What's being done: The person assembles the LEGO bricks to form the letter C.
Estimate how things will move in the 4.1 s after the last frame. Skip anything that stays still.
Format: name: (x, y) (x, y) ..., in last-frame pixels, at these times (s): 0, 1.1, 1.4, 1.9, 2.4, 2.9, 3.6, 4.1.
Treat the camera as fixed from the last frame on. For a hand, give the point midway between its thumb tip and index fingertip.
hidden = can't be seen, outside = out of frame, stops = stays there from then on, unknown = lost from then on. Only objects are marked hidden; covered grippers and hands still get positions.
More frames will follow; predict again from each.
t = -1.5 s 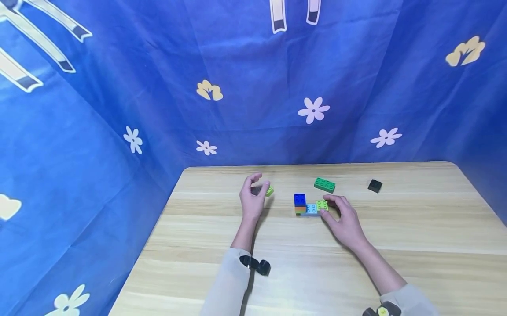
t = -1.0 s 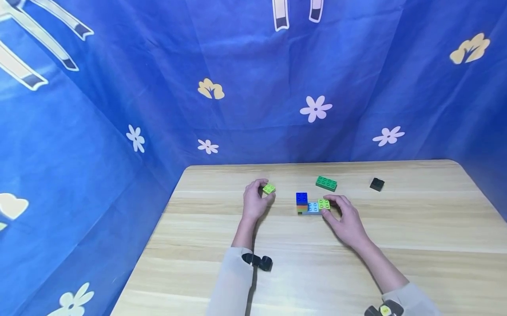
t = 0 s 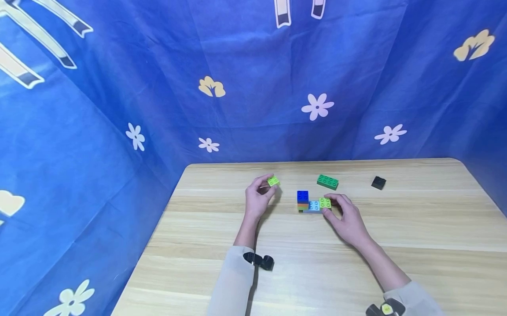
small lime green square brick: (273, 182) (294, 188) (301, 191) stops
left hand: (262, 181) (282, 189) (288, 192) stops

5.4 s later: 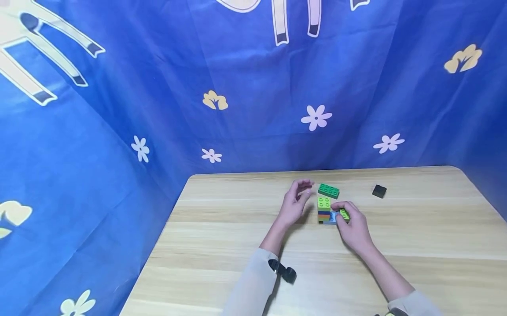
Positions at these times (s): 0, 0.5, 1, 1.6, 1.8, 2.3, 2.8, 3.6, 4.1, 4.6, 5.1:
long dark green brick: (329, 190) (329, 189) (326, 183) (323, 181) (327, 188) (334, 193) (335, 195) stops
left hand: (298, 185) (311, 186) (309, 184) (304, 184) (306, 189) (312, 194) (315, 195) stops
right hand: (322, 211) (321, 211) (320, 213) (323, 212) (322, 211) (322, 211) (323, 209) (332, 204) (378, 188) (369, 190) (369, 192)

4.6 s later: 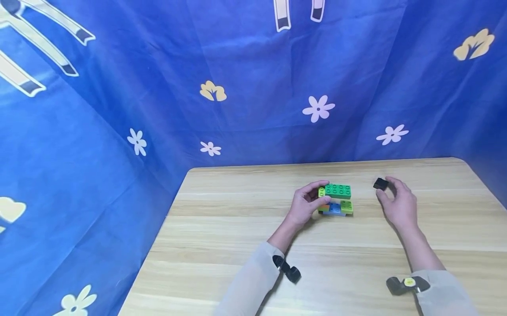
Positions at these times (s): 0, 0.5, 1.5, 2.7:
long dark green brick: (338, 191) (338, 191) (331, 183) (332, 184)
small black brick: (381, 183) (379, 186) (362, 186) (347, 187)
right hand: (372, 183) (371, 186) (348, 186) (329, 185)

